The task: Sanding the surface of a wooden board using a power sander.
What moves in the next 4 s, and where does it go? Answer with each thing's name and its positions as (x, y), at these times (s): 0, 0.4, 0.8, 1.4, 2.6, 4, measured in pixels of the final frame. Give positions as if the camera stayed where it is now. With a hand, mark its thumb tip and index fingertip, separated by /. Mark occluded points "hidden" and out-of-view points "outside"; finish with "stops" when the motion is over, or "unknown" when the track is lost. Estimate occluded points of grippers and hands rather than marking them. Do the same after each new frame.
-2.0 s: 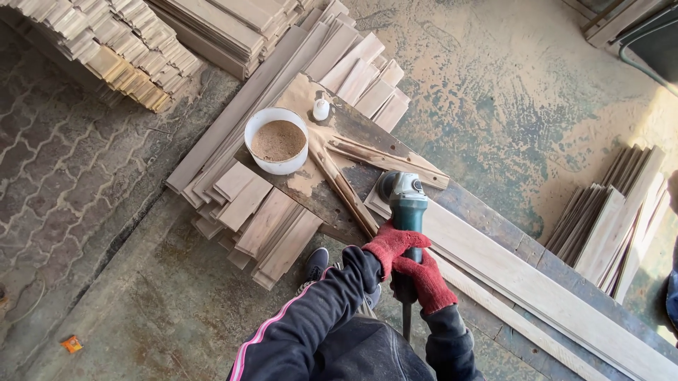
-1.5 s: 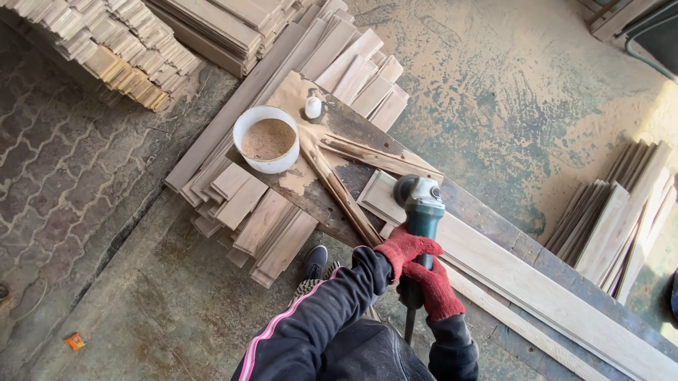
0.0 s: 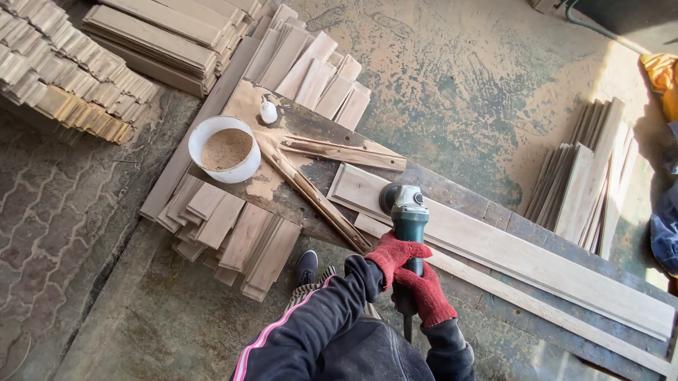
teal power sander: (409, 226) (378, 221) (454, 249) (424, 242) (459, 255) (416, 233)
left hand: (424, 253)/(414, 244) (396, 242)/(385, 232) (466, 276)/(458, 264) (440, 271)/(431, 258) (473, 284)/(461, 273) (433, 261)/(424, 252)
right hand: (399, 271)/(401, 269) (365, 273)/(376, 263) (433, 288)/(429, 285) (410, 289)/(411, 283) (438, 297)/(435, 294) (406, 281)/(406, 275)

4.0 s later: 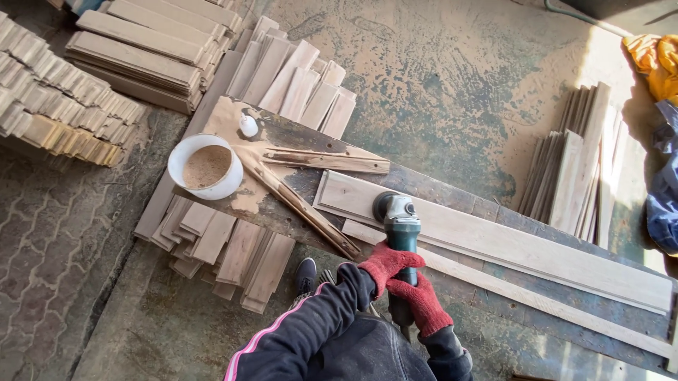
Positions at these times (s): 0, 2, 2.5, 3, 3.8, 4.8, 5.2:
teal power sander: (402, 235) (413, 233) (454, 246) (425, 239) (456, 249) (532, 274) (472, 255)
long wide pale wooden board: (487, 241) (526, 269) (503, 256) stops
left hand: (419, 263)/(411, 254) (427, 246)/(424, 231) (480, 269)/(468, 260) (441, 265)/(431, 250) (468, 286)/(463, 274) (550, 312)/(540, 301) (479, 291)/(477, 281)
right hand: (395, 284)/(396, 278) (506, 244)/(530, 235) (449, 308)/(448, 288) (413, 299)/(416, 283) (449, 302)/(449, 282) (509, 317)/(508, 301) (454, 302)/(456, 282)

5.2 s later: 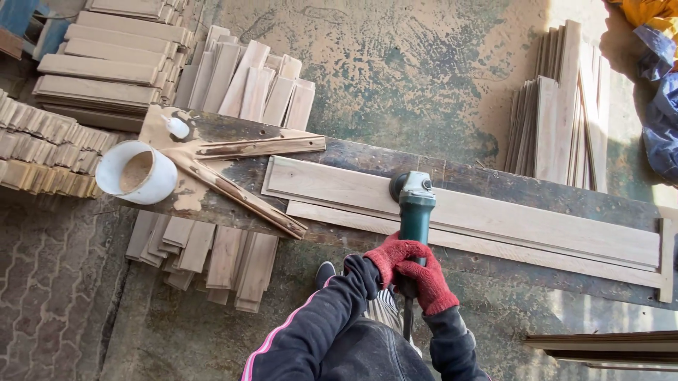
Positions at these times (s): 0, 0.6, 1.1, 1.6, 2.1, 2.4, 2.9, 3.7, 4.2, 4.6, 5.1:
teal power sander: (414, 217) (368, 214) (460, 230) (472, 235) (393, 221) (355, 215) (419, 226) (335, 217) (431, 232) (446, 235) (432, 234)
left hand: (421, 251)/(423, 242) (386, 239)/(382, 227) (474, 266)/(464, 251) (485, 272)/(479, 263) (407, 253)/(402, 241) (372, 246)/(367, 231) (429, 263)/(422, 250) (353, 247)/(348, 234) (440, 269)/(439, 258) (455, 272)/(453, 265) (442, 270)/(439, 261)
right hand: (402, 267)/(407, 248) (370, 264)/(375, 250) (448, 277)/(452, 268) (454, 284)/(454, 272) (388, 274)/(391, 262) (354, 267)/(356, 257) (405, 277)/(408, 270) (333, 274)/(335, 264) (416, 280)/(417, 270) (430, 285)/(431, 270) (419, 286)/(421, 272)

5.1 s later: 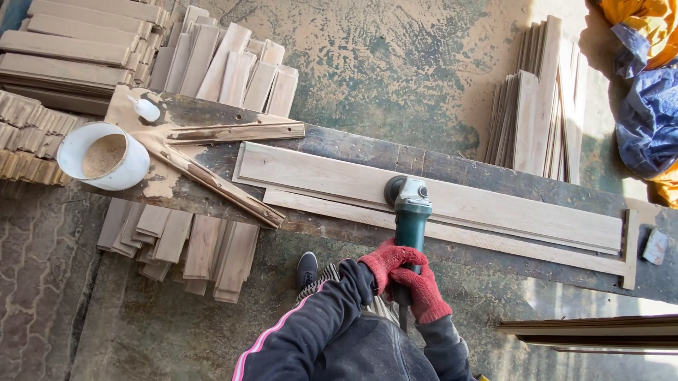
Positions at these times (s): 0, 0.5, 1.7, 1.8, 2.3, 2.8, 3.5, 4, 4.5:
teal power sander: (410, 222) (372, 217) (378, 198) (356, 193) (310, 186) (407, 206) (311, 201) (387, 210) (356, 211)
left hand: (419, 258)/(416, 249) (393, 250)/(386, 237) (383, 230)/(386, 224) (361, 228)/(365, 222) (325, 218)/(326, 206) (408, 237)/(409, 233) (326, 234)/(330, 224) (390, 244)/(393, 236) (371, 247)/(374, 241)
right hand: (396, 274)/(399, 260) (368, 268)/(371, 259) (365, 247)/(369, 233) (344, 245)/(351, 229) (301, 237)/(307, 228) (386, 248)/(386, 239) (307, 254)/(313, 233) (370, 259)/(373, 246) (352, 267)/(355, 246)

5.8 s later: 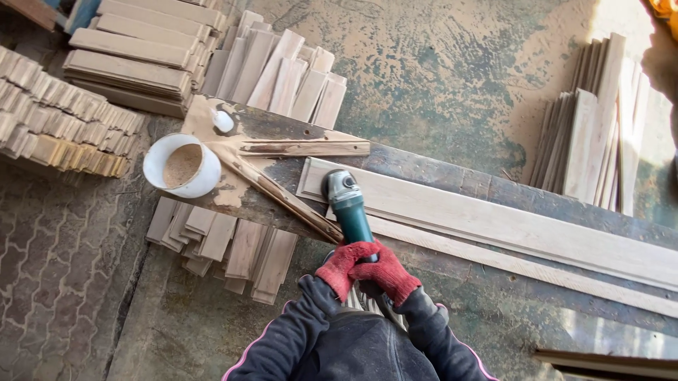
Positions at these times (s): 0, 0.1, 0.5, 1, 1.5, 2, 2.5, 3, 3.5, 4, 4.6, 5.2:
teal power sander: (352, 217) (350, 220) (425, 231) (518, 266) (460, 249) (568, 320) (568, 361) (490, 258) (458, 237) (554, 262) (527, 249) (517, 247)
long wide pale wooden board: (493, 223) (493, 223) (493, 223) (493, 223) (493, 223) (493, 207) (475, 228) (489, 225) stops
left hand: (373, 246)/(367, 233) (374, 249)/(365, 235) (438, 265)/(429, 247) (522, 307)/(513, 296) (474, 298)/(472, 283) (464, 208)/(461, 189) (488, 219)/(477, 201) (487, 288)/(483, 271) (481, 259)/(464, 247) (568, 292)/(546, 269) (550, 277)/(533, 262) (542, 275)/(526, 261)
right hand: (350, 272)/(357, 252) (349, 273)/(356, 249) (411, 280)/(416, 268) (483, 306)/(483, 297) (445, 310)/(443, 283) (514, 359)/(519, 315) outside/(526, 352) (468, 309)/(468, 287) (447, 291)/(450, 273) (532, 308)/(537, 295) (516, 300)/(510, 285) (509, 295)/(499, 283)

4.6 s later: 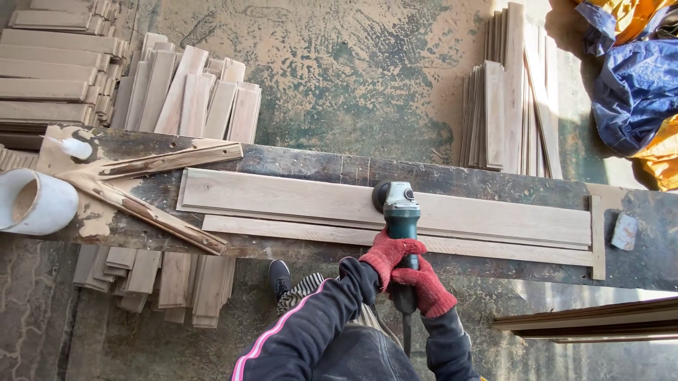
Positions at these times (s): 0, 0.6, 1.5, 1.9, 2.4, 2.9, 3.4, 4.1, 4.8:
teal power sander: (402, 224) (392, 224) (392, 239) (441, 249) (397, 229) (311, 217) (264, 211) (340, 214) (234, 206)
left hand: (420, 248)/(410, 236) (410, 247)/(402, 236) (412, 263)/(404, 251) (457, 277)/(447, 259) (411, 257)/(404, 242) (317, 241)/(317, 228) (275, 230)/(276, 223) (345, 235)/(343, 224) (263, 226)/(258, 217)
right hand: (395, 277)/(394, 264) (390, 274)/(386, 263) (392, 293)/(387, 276) (427, 297)/(422, 283) (389, 282)/(386, 266) (307, 273)/(307, 256) (265, 258)/(269, 248) (337, 260)/(336, 251) (208, 249)/(221, 237)

